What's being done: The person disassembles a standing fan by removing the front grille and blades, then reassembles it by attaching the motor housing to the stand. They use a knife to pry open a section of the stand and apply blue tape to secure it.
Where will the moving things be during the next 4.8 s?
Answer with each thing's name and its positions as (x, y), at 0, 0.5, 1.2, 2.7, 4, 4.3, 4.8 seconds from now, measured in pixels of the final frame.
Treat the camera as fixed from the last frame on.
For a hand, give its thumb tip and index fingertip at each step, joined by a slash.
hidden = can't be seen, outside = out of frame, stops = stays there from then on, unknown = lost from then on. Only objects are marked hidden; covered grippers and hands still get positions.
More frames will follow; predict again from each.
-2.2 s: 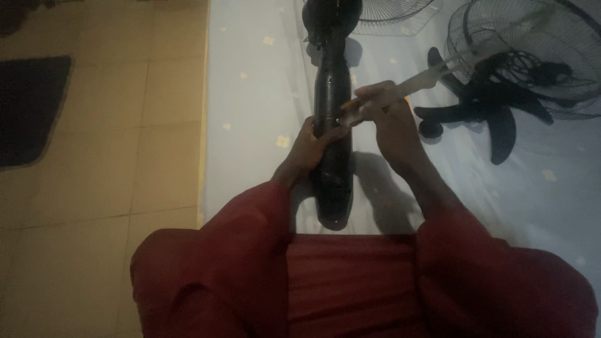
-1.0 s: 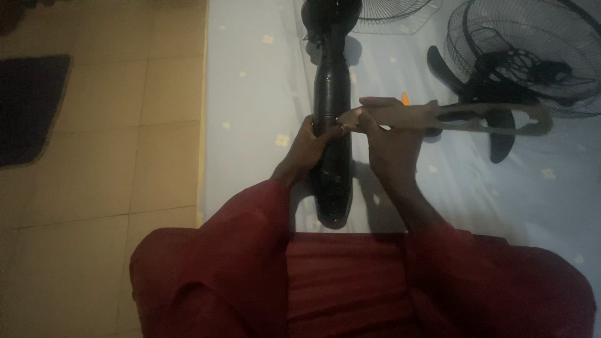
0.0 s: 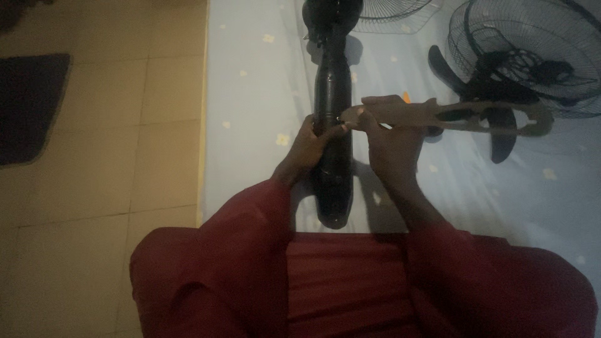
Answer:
large all-metal knife: (444, 115) (439, 82) (436, 100) (442, 132) stops
left hand: (343, 125)/(330, 116) (344, 127)/(328, 117) (346, 127)/(332, 117) (347, 139)/(339, 126) (346, 140)/(341, 125) (346, 139)/(337, 118) (348, 138)/(336, 118)
right hand: (361, 113)/(362, 107) (351, 107)/(365, 95) (436, 122)/(428, 117) (343, 130)/(344, 121) (336, 130)/(337, 114) (380, 106)/(373, 100) (390, 131)/(390, 130)

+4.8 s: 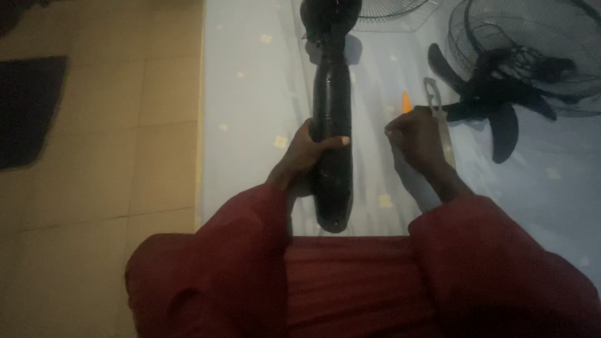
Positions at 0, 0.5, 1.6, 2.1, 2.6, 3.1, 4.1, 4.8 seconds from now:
black fan stand with motor housing: (332, 111) (332, 110) (333, 110) (333, 110) (332, 111) (332, 112) (333, 121) (335, 124)
black plastic battery cover: (333, 100) (333, 100) (333, 100) (334, 101) (333, 102) (332, 103) (402, 114) (402, 118)
right hand: (391, 131)/(391, 130) (390, 98)/(389, 94) (338, 127)/(341, 114) (334, 128)/(332, 117) (339, 134)/(331, 107) (339, 136)/(321, 118) (427, 118)/(424, 113) (358, 118)/(366, 91)

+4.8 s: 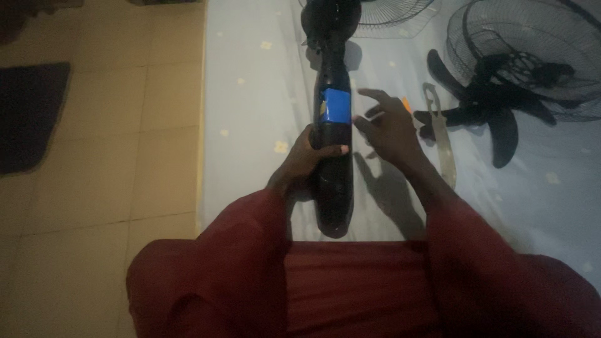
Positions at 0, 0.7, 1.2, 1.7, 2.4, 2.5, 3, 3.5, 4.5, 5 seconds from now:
black fan stand with motor housing: (332, 126) (331, 125) (331, 125) (323, 124) (326, 123) (327, 123) (312, 124) (305, 125) (306, 120) (310, 119)
blue battery pack: (336, 106) (336, 106) (336, 106) (336, 106) (336, 106) (336, 106) (336, 106) (314, 103) (310, 102) (303, 106)
left hand: (345, 149)/(333, 125) (343, 149)/(331, 125) (341, 146)/(334, 122) (328, 139)/(335, 124) (326, 129)/(325, 110) (318, 121)/(326, 114) (293, 103)/(302, 99) (282, 108)/(302, 114) (286, 100)/(304, 107) (286, 99)/(296, 117)
right hand: (356, 120)/(364, 93) (333, 110)/(351, 89) (331, 111)/(365, 94) (350, 115)/(334, 104) (333, 140)/(338, 117) (327, 146)/(335, 113) (308, 148)/(336, 113) (300, 154)/(324, 115) (313, 157)/(327, 136) (324, 157)/(331, 134)

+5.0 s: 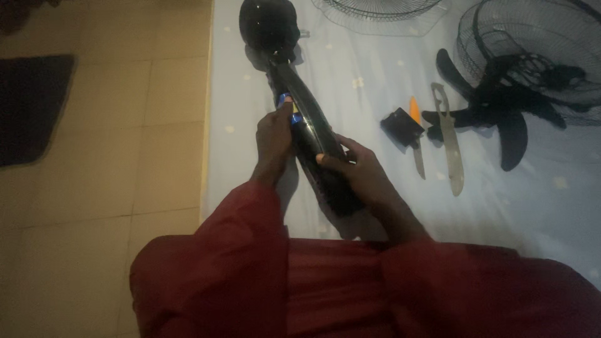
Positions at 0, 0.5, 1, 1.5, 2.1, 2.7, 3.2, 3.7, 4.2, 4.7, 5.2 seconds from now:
black fan stand with motor housing: (308, 120) (316, 120) (319, 116) (324, 116) (328, 117) (337, 121) (335, 125) (334, 124) (338, 125) (340, 128) (337, 124)
blue battery pack: (290, 108) (290, 111) (290, 114) (283, 115) (287, 107) (307, 91) (325, 96) (322, 98) (324, 94) (334, 95) (330, 103)
left hand: (284, 100)/(294, 118) (286, 101)/(293, 116) (282, 108)/(294, 112) (266, 109)/(284, 115) (270, 102)/(286, 101) (309, 81)/(303, 77) (335, 92)/(320, 77) (338, 95)/(317, 81) (335, 99)/(314, 73) (342, 100)/(308, 54) (318, 99)/(299, 84)
right hand: (321, 159)/(329, 136) (333, 153)/(335, 141) (348, 147)/(342, 132) (359, 147)/(341, 132) (366, 148)/(351, 138) (369, 158)/(341, 155) (348, 154)/(344, 145) (352, 154)/(339, 148) (352, 155)/(344, 149) (352, 157)/(343, 145) (358, 154)/(345, 147)

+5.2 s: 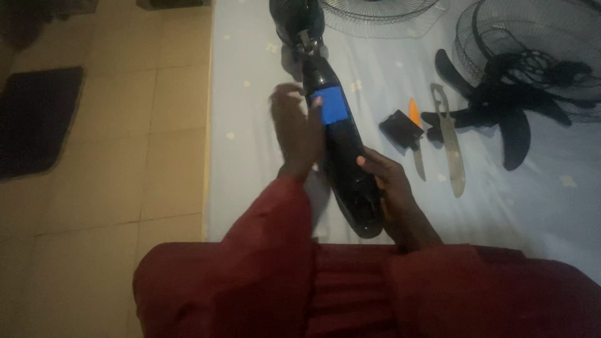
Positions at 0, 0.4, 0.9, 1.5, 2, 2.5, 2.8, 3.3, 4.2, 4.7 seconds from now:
black fan stand with motor housing: (337, 126) (338, 123) (332, 126) (331, 130) (331, 129) (330, 129) (328, 130) (324, 128) (327, 123) (327, 123)
black plastic battery cover: (401, 129) (401, 129) (401, 129) (401, 129) (401, 129) (401, 129) (401, 129) (395, 114) (327, 104) (327, 103)
left hand: (317, 101)/(299, 87) (323, 101)/(317, 95) (317, 106)/(321, 94) (319, 99)/(323, 98) (323, 104)/(324, 99) (317, 106)/(333, 108) (320, 110)/(322, 117) (312, 109)/(327, 121) (311, 111)/(325, 110) (308, 113)/(326, 111)
right hand: (358, 156)/(346, 149) (359, 153)/(342, 154) (344, 159)/(339, 142) (338, 122)/(344, 90) (333, 110)/(355, 93) (327, 112)/(353, 101) (346, 123)/(348, 102) (400, 125)/(396, 119) (342, 119)/(345, 107) (336, 119)/(343, 101)

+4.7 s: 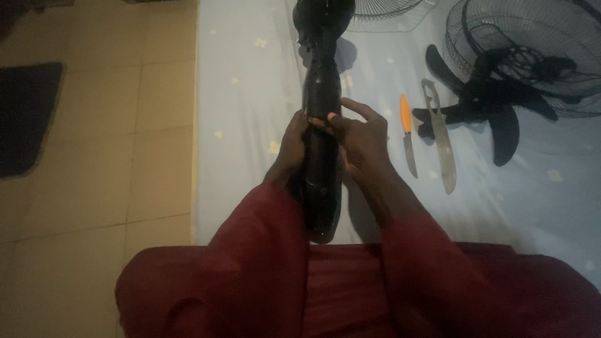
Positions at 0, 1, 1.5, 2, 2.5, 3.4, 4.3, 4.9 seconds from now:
left hand: (303, 112)/(321, 110) (312, 109)/(326, 119) (313, 111)/(327, 113) (321, 112)/(326, 116) (321, 106)/(328, 117) (324, 109)/(324, 115) stops
right hand: (332, 118)/(338, 100) (327, 117)/(336, 102) (326, 121)/(338, 89) (331, 117)/(338, 89) (387, 137)/(391, 139) (388, 144)/(387, 137) (334, 126)/(338, 92) (331, 129)/(335, 92)

